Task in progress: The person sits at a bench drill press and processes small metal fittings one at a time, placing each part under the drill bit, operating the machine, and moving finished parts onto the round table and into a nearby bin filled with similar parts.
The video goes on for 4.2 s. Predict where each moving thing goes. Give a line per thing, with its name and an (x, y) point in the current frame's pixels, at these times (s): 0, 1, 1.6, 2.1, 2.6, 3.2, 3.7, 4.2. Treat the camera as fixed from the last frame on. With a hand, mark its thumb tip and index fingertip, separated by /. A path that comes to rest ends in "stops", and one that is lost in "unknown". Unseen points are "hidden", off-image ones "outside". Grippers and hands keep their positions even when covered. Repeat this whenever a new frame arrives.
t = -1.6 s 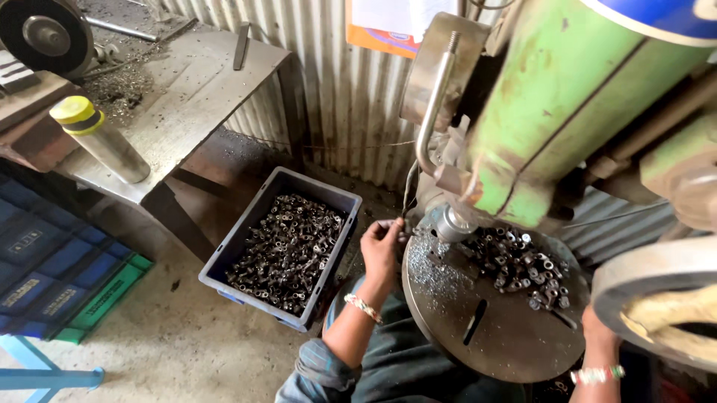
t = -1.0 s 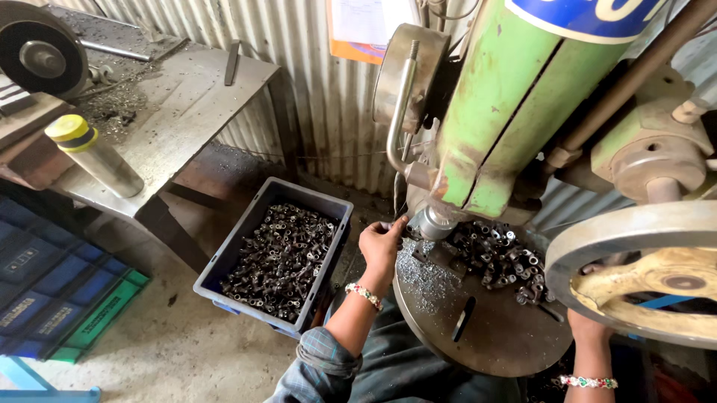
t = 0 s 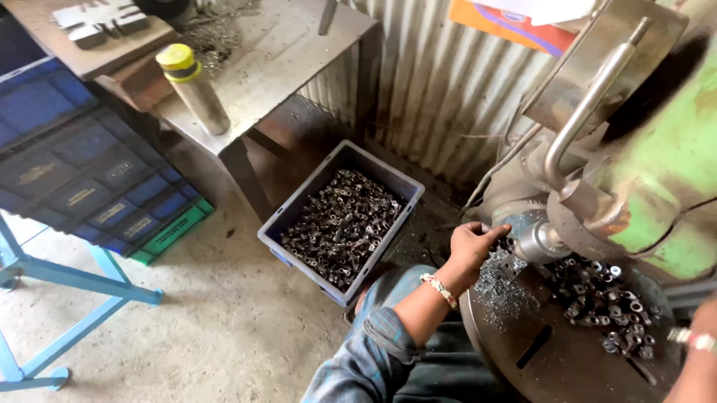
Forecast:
steel drill press feed lever: outside (655, 311) outside (713, 302) outside outside outside outside
small metal fitting: hidden hidden hidden hidden hidden (469, 246) (492, 244) (499, 244)
left hand: (512, 225)/(500, 237) (583, 358)/(576, 333) unknown
right hand: (699, 258)/(708, 266) (654, 329)/(664, 316) outside (691, 329)/outside (665, 327)/(690, 325) (674, 333)/(690, 345) (689, 345)/(708, 357) (715, 316)/outside

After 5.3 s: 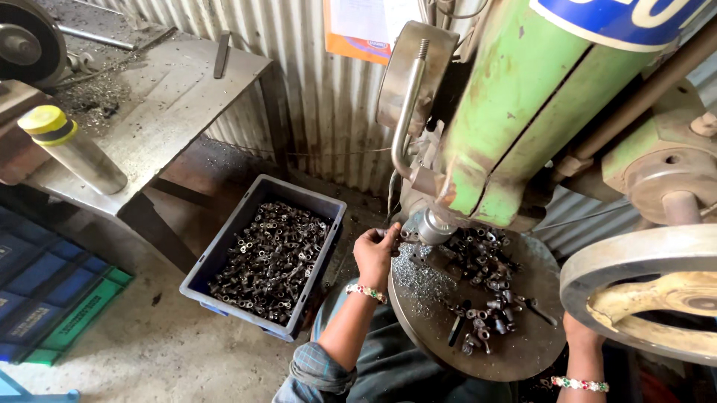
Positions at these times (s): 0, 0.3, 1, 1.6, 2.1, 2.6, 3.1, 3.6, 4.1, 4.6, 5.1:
steel drill press feed lever: (636, 250) (635, 247) hidden hidden hidden (654, 228) (643, 257) (641, 234) (642, 246) (648, 228) (643, 267)
small metal fitting: hidden hidden hidden hidden hidden (398, 243) (415, 240) stops
left hand: (397, 225)/(395, 238) (409, 229)/(405, 241) (421, 228)/(416, 238) (392, 256)/(398, 256) (447, 308)/(444, 297) (395, 251)/(395, 237) (411, 240)/(415, 233) (416, 244)/(414, 234) (400, 233)/(399, 233) (402, 223)/(399, 236) (407, 227)/(402, 240)
right hand: (573, 280)/(593, 263) (586, 276)/(585, 268) (566, 192)/(578, 202) (572, 272)/(613, 262) (569, 277)/(598, 266) (576, 271)/(587, 281) (579, 273)/(590, 284) (583, 206)/(591, 218) (586, 248)/(589, 260) (578, 267)/(586, 277) (582, 274)/(590, 286)

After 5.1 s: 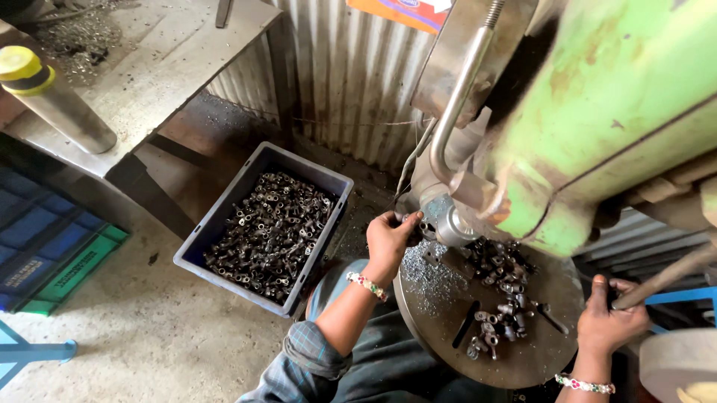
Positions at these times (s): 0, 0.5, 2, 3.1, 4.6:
steel drill press feed lever: (667, 278) hidden hidden (628, 293) (685, 234)
small metal fitting: hidden hidden hidden (418, 247) (428, 228)
left hand: (419, 213)/(411, 226) (430, 229)/(424, 240) (482, 322)/(494, 309) (419, 248)/(419, 238) (430, 224)/(430, 224)
right hand: (598, 277)/(605, 291) (627, 257)/(624, 266) (593, 286)/(622, 269) (592, 286)/(607, 300) (633, 179)/(636, 197)

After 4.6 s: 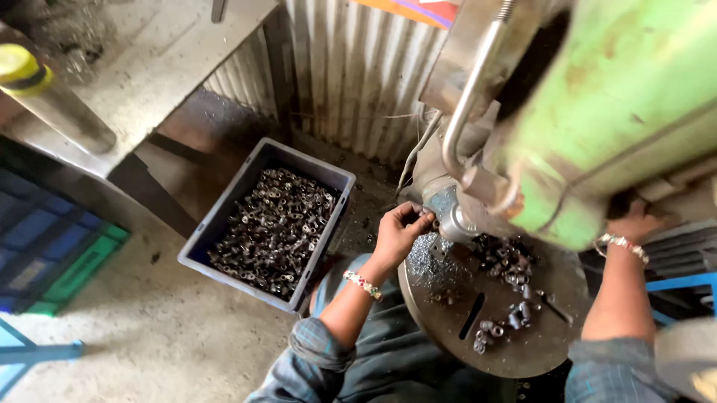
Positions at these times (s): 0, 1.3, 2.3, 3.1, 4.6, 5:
steel drill press feed lever: (683, 222) (665, 243) hidden hidden hidden hidden
small metal fitting: (429, 221) (429, 226) (298, 185) hidden hidden hidden
small metal fitting: hidden hidden hidden (405, 226) (427, 218) (418, 212)
left hand: (431, 216)/(431, 217) (430, 215)/(428, 228) (320, 205)/(343, 200) (403, 227)/(402, 224) (429, 211)/(418, 218) (418, 203)/(414, 211)
right hand: (633, 168)/(636, 186) (622, 222)/(625, 236) (596, 274)/(630, 259) (590, 270)/(632, 261) (613, 194)/(624, 204) (647, 289)/(628, 258)

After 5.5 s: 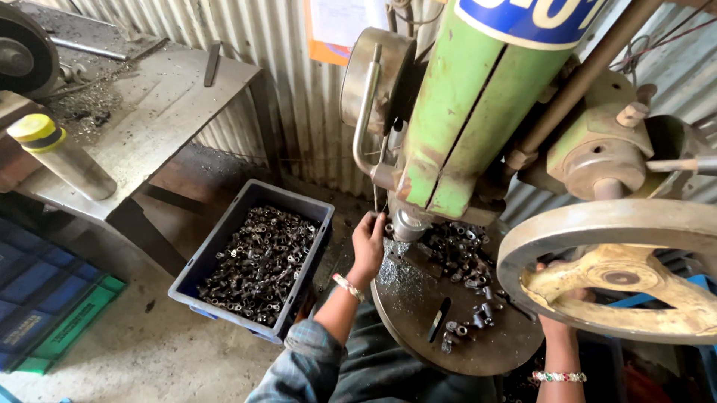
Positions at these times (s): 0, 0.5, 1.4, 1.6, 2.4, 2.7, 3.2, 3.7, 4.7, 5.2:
small metal fitting: (387, 228) (374, 230) (400, 244) (405, 240) (319, 209) hidden hidden hidden hidden hidden
small metal fitting: hidden hidden hidden hidden hidden hidden hidden (382, 276) (395, 235) (405, 245)
left hand: (384, 213)/(388, 221) (365, 216)/(362, 235) (401, 233)/(400, 244) (406, 224)/(403, 234) (305, 207)/(318, 212) (374, 262)/(374, 260) (470, 341)/(465, 328) (388, 270)/(384, 266) (393, 233)/(398, 231) (403, 241)/(406, 239)
right hand: (593, 264)/(569, 257) (592, 266)/(569, 260) (579, 191)/(587, 183) (587, 182)/(576, 175) (558, 281)/(573, 269) (556, 284)/(579, 269) (560, 273)/(573, 274) (565, 277)/(579, 280) (571, 279)/(579, 292) (575, 237)/(576, 244)

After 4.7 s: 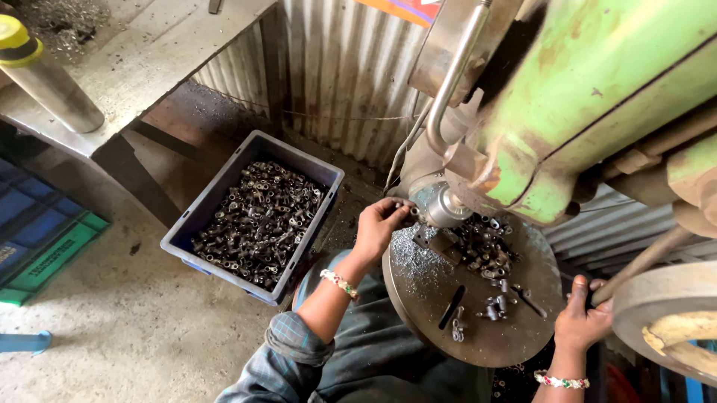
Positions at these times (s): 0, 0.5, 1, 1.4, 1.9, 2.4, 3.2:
small metal fitting: (410, 210) (419, 223) (417, 214) (409, 214) (409, 212) (411, 207) (408, 215)
left hand: (408, 209)/(414, 207) (418, 219)/(421, 217) (413, 215)/(416, 210) (406, 217)/(406, 211) (404, 204)/(402, 198) (407, 197)/(410, 192) (411, 205)/(406, 207)
right hand: (580, 277)/(585, 291) (595, 237)/(594, 244) (600, 194)/(606, 206) (564, 283)/(572, 293) (564, 272)/(593, 256) (570, 269)/(605, 253) (563, 269)/(586, 252)

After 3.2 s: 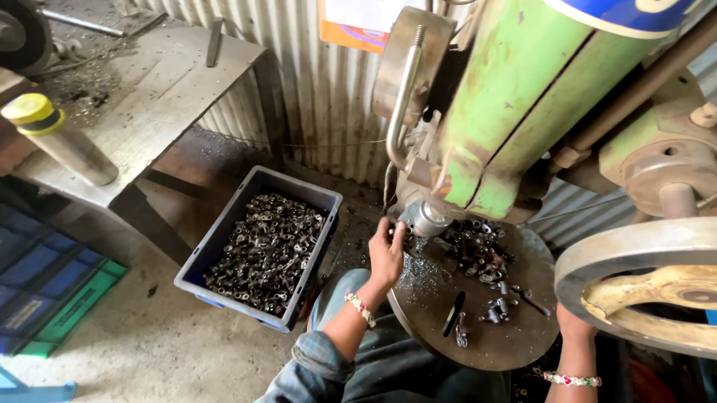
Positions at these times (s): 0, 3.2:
left hand: (405, 219)/(401, 222) (448, 255)/(448, 257)
right hand: (562, 266)/(583, 247) (558, 266)/(575, 272)

